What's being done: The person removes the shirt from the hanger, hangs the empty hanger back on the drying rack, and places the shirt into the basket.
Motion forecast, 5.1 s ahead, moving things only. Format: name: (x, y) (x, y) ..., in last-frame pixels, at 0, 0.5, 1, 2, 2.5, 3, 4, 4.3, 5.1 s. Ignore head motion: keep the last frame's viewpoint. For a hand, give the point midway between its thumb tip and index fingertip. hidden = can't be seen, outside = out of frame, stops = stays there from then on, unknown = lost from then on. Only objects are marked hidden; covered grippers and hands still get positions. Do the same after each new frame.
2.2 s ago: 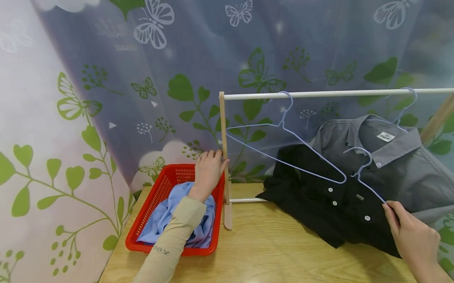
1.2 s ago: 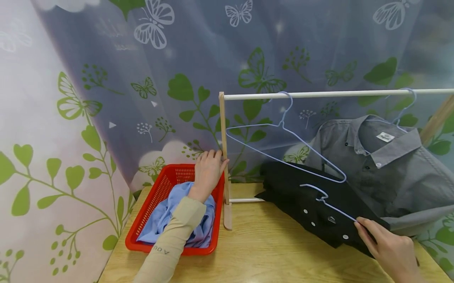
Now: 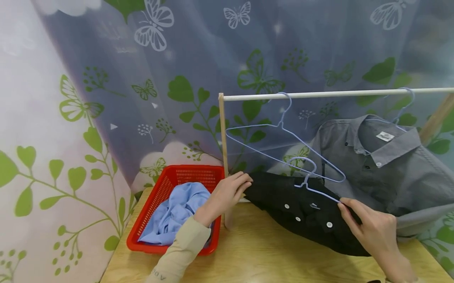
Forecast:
black shirt: (305, 212) (297, 217) (288, 216) (289, 221) (282, 222) (283, 219) (282, 221) (284, 222) (282, 226)
light blue wire hanger: (302, 194) (295, 193) (280, 191) (274, 196) (263, 200) stops
left hand: (251, 183) (242, 186) (227, 190) (222, 212) (234, 204) (237, 196) (234, 192) stops
right hand: (335, 202) (329, 194) (331, 196) (330, 196) (320, 195) (327, 193) (324, 187) (336, 190) unknown

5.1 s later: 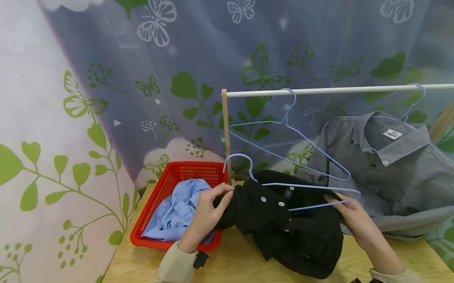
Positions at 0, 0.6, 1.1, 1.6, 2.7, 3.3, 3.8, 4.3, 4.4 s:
black shirt: (285, 224) (280, 226) (280, 232) (280, 232) (272, 231) stops
light blue wire hanger: (264, 197) (265, 198) (280, 213) (291, 211) (343, 167) (285, 136) (263, 143) (260, 140) (260, 140)
left hand: (235, 190) (235, 188) (248, 197) (248, 197) (229, 195) (231, 197) (233, 198) stops

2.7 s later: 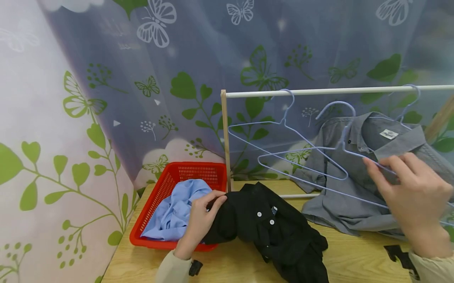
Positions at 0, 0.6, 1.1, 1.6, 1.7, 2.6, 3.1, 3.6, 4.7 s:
black shirt: (271, 230) (270, 229) (270, 229) (269, 230) (269, 230) (268, 233) (269, 234) (270, 234) (264, 242)
light blue wire hanger: (340, 167) (283, 136) (262, 143) (259, 141) stops
left hand: (228, 195) (230, 196) (232, 198) (233, 198) (235, 197) (260, 222) (254, 217) (258, 227) (262, 250)
right hand: (368, 162) (301, 131) (277, 141) (281, 151) (282, 157) (271, 228) (287, 236) (291, 240) (270, 244)

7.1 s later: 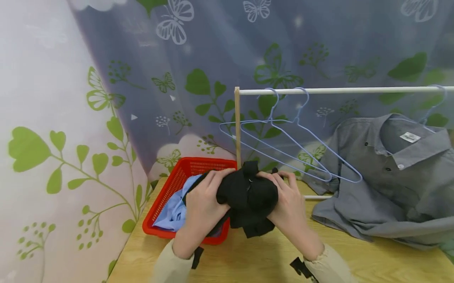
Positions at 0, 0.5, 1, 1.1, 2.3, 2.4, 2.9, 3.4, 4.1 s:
black shirt: (243, 197) (195, 160) (197, 178) (196, 182) (193, 178) stops
left hand: (234, 179) (193, 147) (205, 180) (202, 187) (208, 182) (211, 183) (227, 187) (231, 174) (236, 157)

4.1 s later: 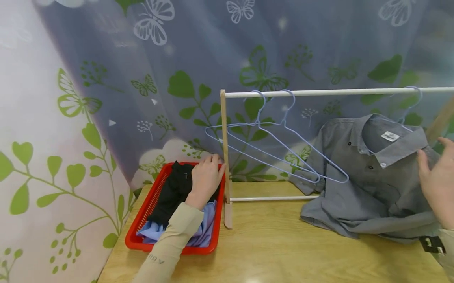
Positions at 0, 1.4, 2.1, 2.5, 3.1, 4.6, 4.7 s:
grey collared shirt: (382, 178) (379, 172) (372, 210) (364, 222) (354, 224) (307, 224) (307, 224)
light blue wire hanger: (396, 137) (408, 128) (372, 175) (357, 189) (347, 200) (297, 207) (297, 206)
right hand: (422, 144) (440, 150) (404, 195) (389, 210) (383, 220) (331, 219) (331, 218)

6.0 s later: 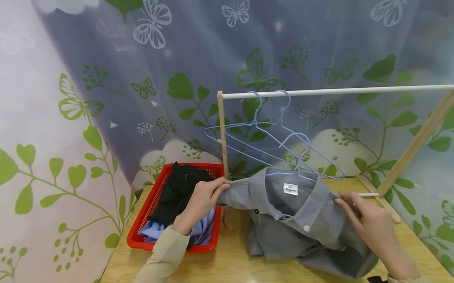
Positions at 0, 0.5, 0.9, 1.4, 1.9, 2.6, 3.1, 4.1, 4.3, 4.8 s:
grey collared shirt: (302, 222) (291, 221) (291, 224) (285, 228) (283, 227) (282, 228) (282, 228) (282, 226) (282, 228) (275, 236)
light blue wire hanger: (293, 189) (293, 188) (287, 192) (266, 202) (260, 205) (259, 200) (260, 199) (253, 196) stops
left hand: (230, 185) (221, 191) (222, 199) (236, 199) (242, 194) (240, 189) (240, 190) (231, 187) stops
right hand: (334, 198) (341, 194) (335, 196) (315, 199) (309, 199) (319, 184) (316, 187) (323, 188) (316, 190) (318, 196)

